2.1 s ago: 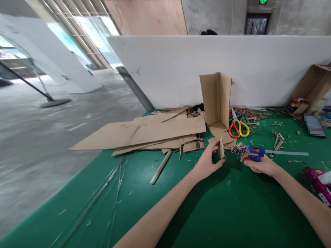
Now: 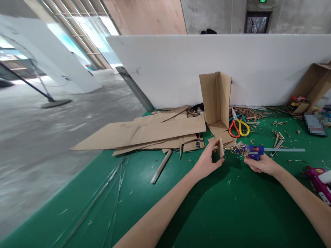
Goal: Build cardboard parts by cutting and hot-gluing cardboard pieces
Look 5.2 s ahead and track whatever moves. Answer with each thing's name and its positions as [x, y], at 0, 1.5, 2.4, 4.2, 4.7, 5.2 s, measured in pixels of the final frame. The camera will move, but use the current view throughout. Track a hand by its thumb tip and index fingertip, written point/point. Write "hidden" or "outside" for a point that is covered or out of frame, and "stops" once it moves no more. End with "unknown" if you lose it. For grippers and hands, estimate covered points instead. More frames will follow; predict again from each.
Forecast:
small cardboard panel: [221, 147] [222, 149] [223, 150] [227, 157] [224, 155] [226, 154]
left hand: [223, 159]/[221, 139] [223, 160]/[222, 140] [223, 162]/[222, 141] [228, 172]/[230, 147] [227, 165]/[225, 145] [226, 166]/[225, 144]

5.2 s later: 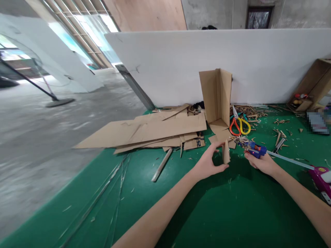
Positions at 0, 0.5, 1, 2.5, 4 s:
blue hot glue gun: [255, 149] [253, 147] [256, 145] [259, 149] [266, 140]
small cardboard panel: [227, 152] [224, 147] [215, 142] stops
left hand: [227, 165]/[226, 143] [215, 153]/[220, 139] [211, 150]/[210, 135] [213, 144]/[215, 139] [213, 145]/[215, 139]

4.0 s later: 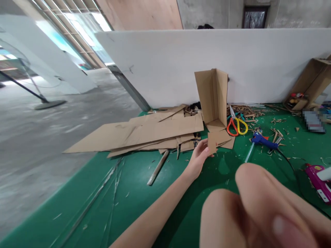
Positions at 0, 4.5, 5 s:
left hand: [209, 147]/[211, 140] [216, 153]/[217, 141] [215, 154]/[217, 141]

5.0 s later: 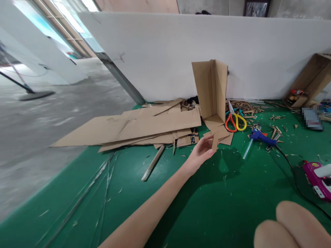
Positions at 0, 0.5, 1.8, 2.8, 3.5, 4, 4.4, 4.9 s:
small cardboard panel: [216, 140] [213, 140] [211, 139] [220, 149] [224, 153] stops
small narrow cardboard piece: [223, 133] [223, 133] [228, 140] [237, 144] [236, 149] stops
left hand: [212, 150]/[215, 137] [210, 148]/[212, 136] [212, 149]/[207, 132] [221, 163]/[218, 138] [221, 164]/[222, 143] stops

